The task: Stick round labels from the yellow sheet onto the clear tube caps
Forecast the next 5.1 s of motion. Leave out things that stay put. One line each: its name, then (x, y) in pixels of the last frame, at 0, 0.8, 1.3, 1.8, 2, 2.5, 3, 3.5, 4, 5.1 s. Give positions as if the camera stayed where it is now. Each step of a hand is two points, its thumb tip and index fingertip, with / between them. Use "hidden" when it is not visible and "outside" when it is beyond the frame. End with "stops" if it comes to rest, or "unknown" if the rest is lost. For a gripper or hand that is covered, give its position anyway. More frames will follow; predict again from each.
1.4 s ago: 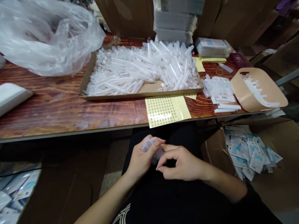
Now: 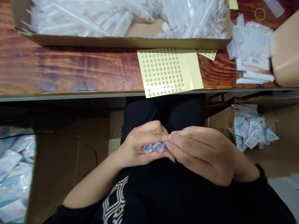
yellow sheet of round labels: (170, 72) (170, 72) (165, 81) (164, 81) (152, 73) (143, 72) (139, 72) (186, 66) (191, 90) (204, 90)
bunch of three clear tubes: (157, 147) (150, 131) (146, 116) (144, 116) (143, 117) (139, 117) (136, 118) (142, 115) (149, 120) (147, 121)
left hand: (175, 155)/(183, 145) (170, 136)/(169, 130) (168, 108)/(153, 116) (166, 109)/(147, 117) (168, 109)/(148, 118) (167, 109)/(150, 122) (163, 109)/(148, 122) (165, 110)/(152, 118) (160, 113)/(154, 124) (159, 115)/(155, 126)
right hand: (176, 158)/(169, 160) (188, 105)/(188, 88) (182, 110)/(175, 108) (171, 119)/(170, 111) (174, 110)/(167, 108) (173, 108)/(169, 117) (172, 104)/(168, 114) (166, 119)/(160, 122) (158, 134)/(148, 129) (151, 133)/(134, 130)

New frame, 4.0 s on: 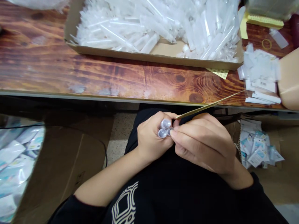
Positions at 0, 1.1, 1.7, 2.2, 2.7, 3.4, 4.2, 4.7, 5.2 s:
yellow sheet of round labels: (208, 106) (221, 109) (223, 110) (176, 82) (191, 96) (196, 98) (187, 87) (196, 91) (196, 94)
bunch of three clear tubes: (166, 129) (165, 129) (153, 120) (156, 123) (152, 122) (152, 121) (153, 123) (163, 130) (161, 131)
left hand: (176, 122)/(170, 133) (176, 125)/(171, 134) (182, 124)/(162, 127) (179, 116)/(160, 123) (173, 119)/(160, 124) (177, 121)/(162, 125) (178, 119)/(159, 124) (173, 128)/(170, 132) (174, 129)/(163, 136)
right hand: (177, 143)/(169, 138) (170, 142)/(156, 137) (190, 124)/(194, 125) (187, 115)/(183, 112) (184, 116)/(178, 120) (177, 118)/(177, 120) (189, 117)/(189, 122) (171, 132)/(165, 129) (168, 135)/(162, 131)

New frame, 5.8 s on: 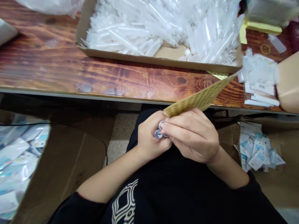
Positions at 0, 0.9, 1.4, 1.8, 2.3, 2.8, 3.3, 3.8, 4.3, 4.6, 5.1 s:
yellow sheet of round labels: (200, 100) (262, 78) (228, 83) (218, 87) (207, 89) (200, 94) (198, 78) (188, 78) (186, 78) stops
bunch of three clear tubes: (161, 130) (215, 105) (288, 45) hidden hidden hidden hidden hidden hidden hidden hidden
left hand: (172, 126)/(167, 132) (214, 108)/(220, 83) (224, 97)/(208, 85) (210, 97)/(201, 91) (201, 105)/(187, 100) (195, 109)/(185, 99) (197, 107)/(183, 98) (200, 108)/(191, 97) (200, 107)/(189, 95) (198, 107)/(187, 95) (198, 108)/(195, 100)
right hand: (170, 131)/(160, 132) (220, 109)/(217, 112) (288, 46)/(292, 43) (260, 70)/(259, 61) (226, 97)/(231, 84) (225, 102)/(234, 97) (207, 116)/(205, 111) (207, 113)/(199, 109) (207, 108)/(200, 110) stops

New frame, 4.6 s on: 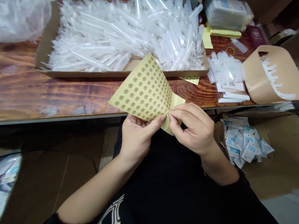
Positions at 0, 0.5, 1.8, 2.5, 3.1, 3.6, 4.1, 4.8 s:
yellow sheet of round labels: (146, 92) (145, 91) (175, 96) stops
clear capped tube: hidden hidden hidden (176, 61) (175, 114) (171, 116) (170, 115) (175, 116)
clear capped tube: hidden hidden hidden (171, 56) (163, 128) (159, 130) (159, 129) (162, 131)
left hand: (166, 116)/(155, 105) (168, 116)/(162, 110) (188, 60)/(174, 51) (203, 35)/(187, 45) (170, 93)/(176, 115) (164, 99)/(171, 119) (165, 99)/(169, 116) (166, 104)/(174, 118)
right hand: (173, 115)/(167, 118) (174, 114)/(168, 119) (187, 96)/(183, 96) (190, 94)/(187, 96) (188, 131)/(186, 130) (183, 131)/(179, 124) (181, 132)/(176, 122) (180, 124)/(180, 126)

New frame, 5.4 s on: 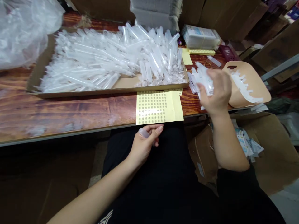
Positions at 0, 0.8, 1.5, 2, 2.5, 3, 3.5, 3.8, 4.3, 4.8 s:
yellow sheet of round labels: (159, 107) (146, 115) (141, 116) (141, 116) (141, 115) (142, 116) (144, 116) (153, 114) stops
clear capped tube: (202, 68) (203, 56) stops
clear capped tube: (145, 133) (136, 135) (138, 141) (138, 141) (137, 140) (137, 139) (136, 139) (141, 144) (143, 145) (142, 142)
left hand: (165, 126)/(163, 128) (158, 126)/(151, 128) (157, 130)/(153, 144) (157, 130)/(153, 145) (157, 130)/(152, 147) (156, 130)/(150, 146) (156, 130)/(149, 147) (154, 136)/(144, 152) (152, 138)/(147, 147) (150, 138)/(151, 145)
right hand: (196, 86)/(197, 75) (160, 123)/(158, 124) (159, 127)/(159, 131) (160, 126)/(159, 130) (161, 125)/(159, 129) (159, 124)/(159, 130) (163, 121)/(159, 125) (142, 150)/(136, 150) (143, 152)/(134, 154) (138, 149)/(133, 152)

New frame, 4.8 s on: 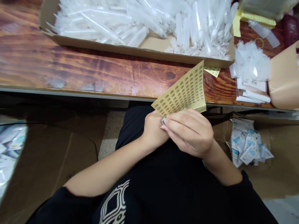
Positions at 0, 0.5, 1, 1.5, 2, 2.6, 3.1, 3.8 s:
yellow sheet of round labels: (185, 92) (185, 95) (183, 102) (180, 99) (171, 90) (159, 93) (158, 92) (189, 99)
clear capped tube: (164, 121) (170, 123) (272, 71) hidden hidden hidden hidden hidden
left hand: (173, 119)/(172, 127) (179, 120)/(175, 125) (184, 107)/(177, 105) (181, 109)/(172, 98) (184, 109)/(173, 96) (181, 112)/(177, 107) (183, 111)/(175, 106) (195, 122)/(177, 132)
right hand: (166, 128)/(162, 130) (173, 127)/(167, 125) (263, 70)/(272, 68) (206, 106)/(215, 96) (200, 114)/(198, 108) (191, 115)/(181, 112) (189, 112)/(181, 115) (204, 99)/(198, 101)

